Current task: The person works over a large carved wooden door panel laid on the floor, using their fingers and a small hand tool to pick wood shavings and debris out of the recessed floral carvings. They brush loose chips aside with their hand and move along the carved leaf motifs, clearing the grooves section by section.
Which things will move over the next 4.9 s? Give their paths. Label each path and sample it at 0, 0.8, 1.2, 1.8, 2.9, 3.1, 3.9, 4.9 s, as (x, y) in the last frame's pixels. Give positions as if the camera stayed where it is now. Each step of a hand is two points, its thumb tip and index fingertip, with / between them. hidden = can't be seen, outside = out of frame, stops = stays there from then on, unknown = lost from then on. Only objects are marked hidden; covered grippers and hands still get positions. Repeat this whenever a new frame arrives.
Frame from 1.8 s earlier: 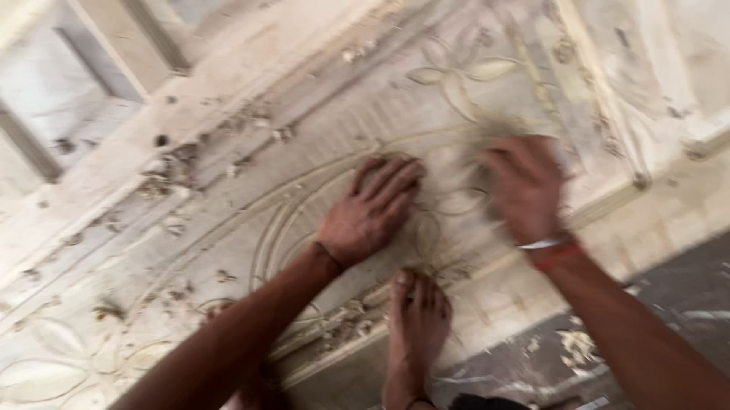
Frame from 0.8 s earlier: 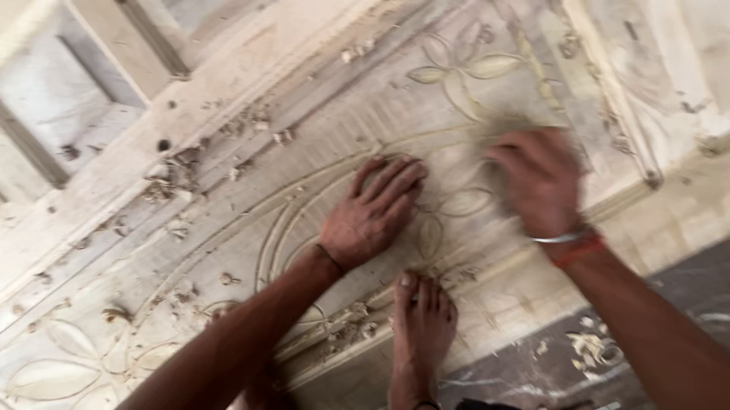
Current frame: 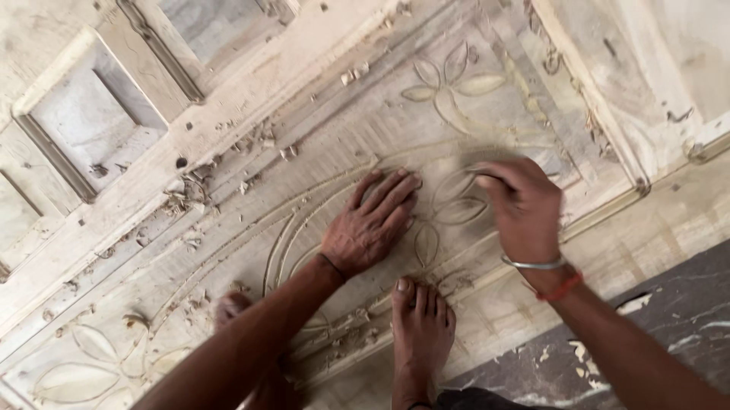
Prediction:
small dark folded sandpaper piece: (473, 172) (410, 200) (420, 206) (430, 205) (432, 206) (434, 204) (438, 200) (431, 200)
left hand: (406, 221)/(409, 198) (419, 205)/(412, 194) (423, 209)/(408, 207) (426, 207)/(417, 203) (434, 207)/(424, 204) (431, 206)/(424, 204) (426, 202)/(417, 201) (438, 184)/(438, 182)
right hand: (487, 181)/(487, 170) (448, 238)/(441, 235) (528, 221)/(527, 209) (524, 216)/(522, 211) (521, 215)/(519, 208) (520, 216)/(516, 208) (515, 212)/(513, 208) (518, 209)/(517, 203)

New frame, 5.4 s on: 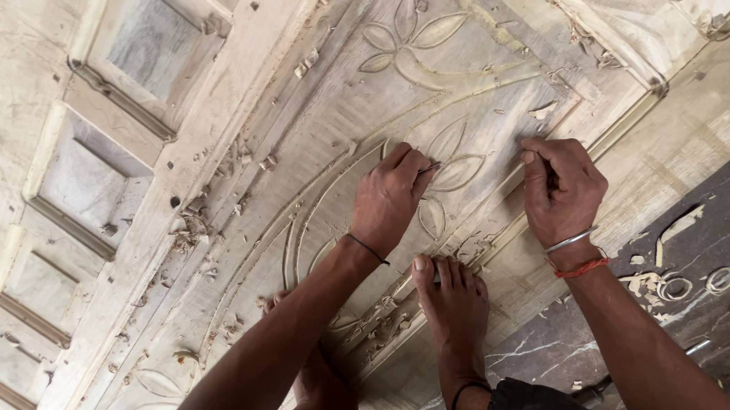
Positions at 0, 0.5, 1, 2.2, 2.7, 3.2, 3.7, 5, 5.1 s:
small dark folded sandpaper piece: (430, 167) (442, 162) (456, 141) (457, 136) (452, 146) (448, 156) (457, 138) (455, 126) (453, 131)
left hand: (432, 172)/(423, 170) (442, 167)/(428, 176) (453, 151)/(440, 160) (451, 150)/(441, 154) (451, 155)/(440, 165) (456, 152)/(449, 158) (450, 150)/(436, 160) (454, 138)/(437, 142) (447, 143)/(439, 150)

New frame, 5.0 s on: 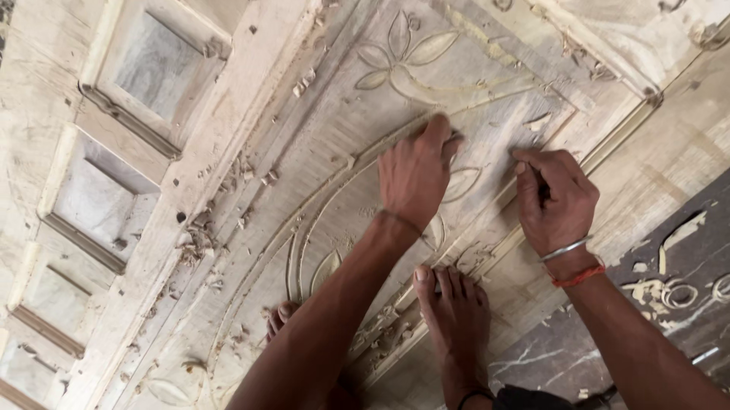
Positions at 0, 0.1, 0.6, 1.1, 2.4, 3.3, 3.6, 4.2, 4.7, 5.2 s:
small dark folded sandpaper piece: (455, 134) (453, 140) (441, 165) (444, 169) (450, 146) (440, 185) (432, 191) (444, 185) (436, 194) (447, 184)
left hand: (454, 146)/(437, 150) (447, 151)/(440, 158) (441, 164)/(430, 168) (441, 168)/(432, 179) (452, 152)/(444, 159) (438, 195)/(430, 194) (429, 201)/(423, 208) (431, 187)/(439, 185) (434, 203)/(434, 203) (428, 195)/(440, 192)

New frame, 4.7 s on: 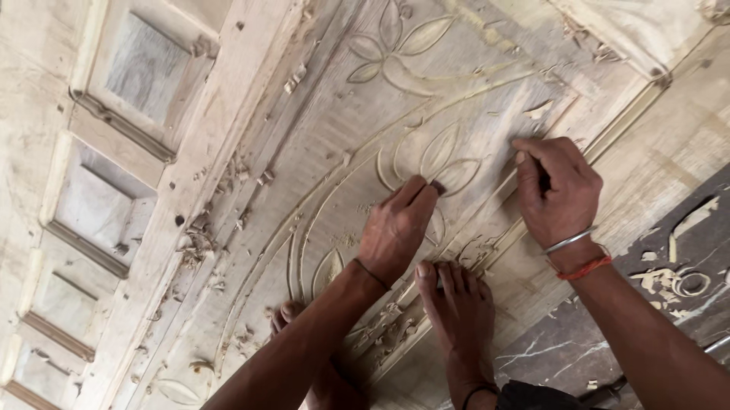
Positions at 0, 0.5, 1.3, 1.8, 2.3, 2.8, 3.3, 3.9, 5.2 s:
small dark folded sandpaper piece: (437, 187) (449, 176) (455, 169) (464, 166) (475, 167) (465, 168) (481, 164) stops
left hand: (436, 196)/(436, 196) (429, 188)/(442, 184) (436, 181)/(455, 168) (440, 173)/(461, 164) (450, 182)/(467, 168) (448, 182)/(464, 169) (452, 175)/(464, 165) (458, 172)/(466, 163) (459, 173)/(471, 161)

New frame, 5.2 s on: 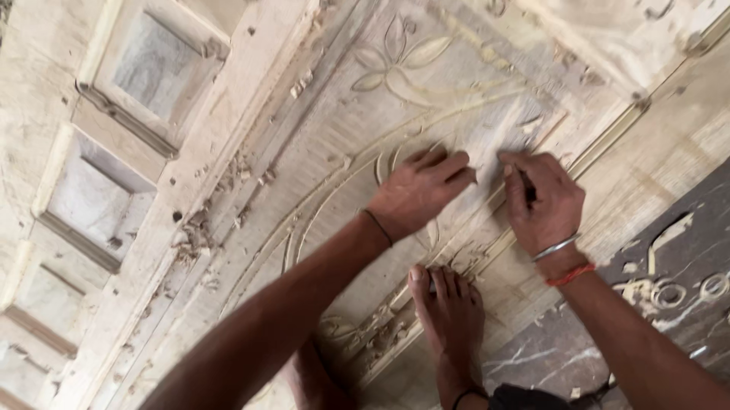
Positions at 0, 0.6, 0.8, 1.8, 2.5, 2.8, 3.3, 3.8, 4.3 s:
small dark folded sandpaper piece: (473, 178) (475, 174) (473, 176) (456, 171) (475, 167) (461, 198) (463, 165) (438, 187) (461, 172)
left hand: (452, 184)/(464, 173) (455, 182)/(466, 171) (450, 181)/(464, 171) (434, 188)/(447, 171) (456, 190)/(466, 174) (452, 233)/(456, 197) (409, 199)/(422, 177) (406, 203)/(418, 181) (407, 198)/(417, 181)
right hand: (510, 165)/(503, 156) (514, 164)/(505, 153) (512, 162)/(505, 153) (515, 155)/(509, 145) (518, 153)/(512, 146) (459, 219)/(463, 196) (471, 181)/(466, 165) (455, 205)/(441, 184) (468, 194)/(460, 174)

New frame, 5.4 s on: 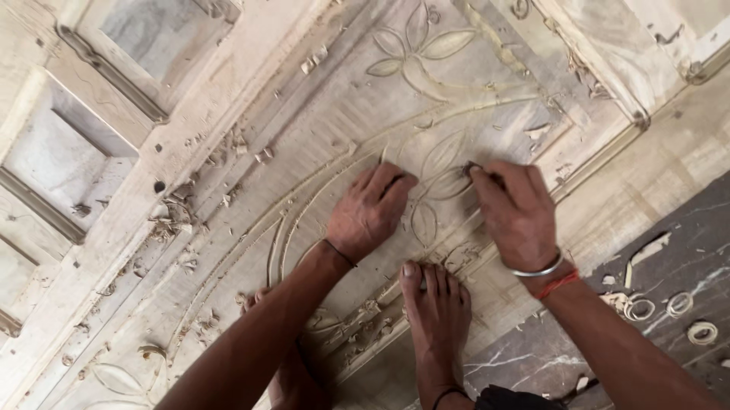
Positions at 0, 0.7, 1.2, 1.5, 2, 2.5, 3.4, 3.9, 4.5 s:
small dark folded sandpaper piece: (469, 169) (455, 170) (467, 169) (471, 166) (482, 178) (452, 198) (450, 201) (438, 202) (446, 201)
left hand: (400, 195)/(412, 180) (402, 192)/(411, 177) (402, 194)/(412, 178) (404, 194)/(414, 177) (409, 192)/(417, 178) (409, 201)/(420, 179) (413, 204)/(418, 183) (411, 201)/(417, 182) (410, 196)/(416, 178)
right hand: (476, 192)/(465, 170) (475, 182)/(466, 164) (479, 194)/(466, 168) (474, 187)/(466, 165) (491, 180)/(485, 172) (457, 206)/(454, 191) (443, 206)/(450, 194) (445, 208)/(453, 195) (453, 207)/(456, 194)

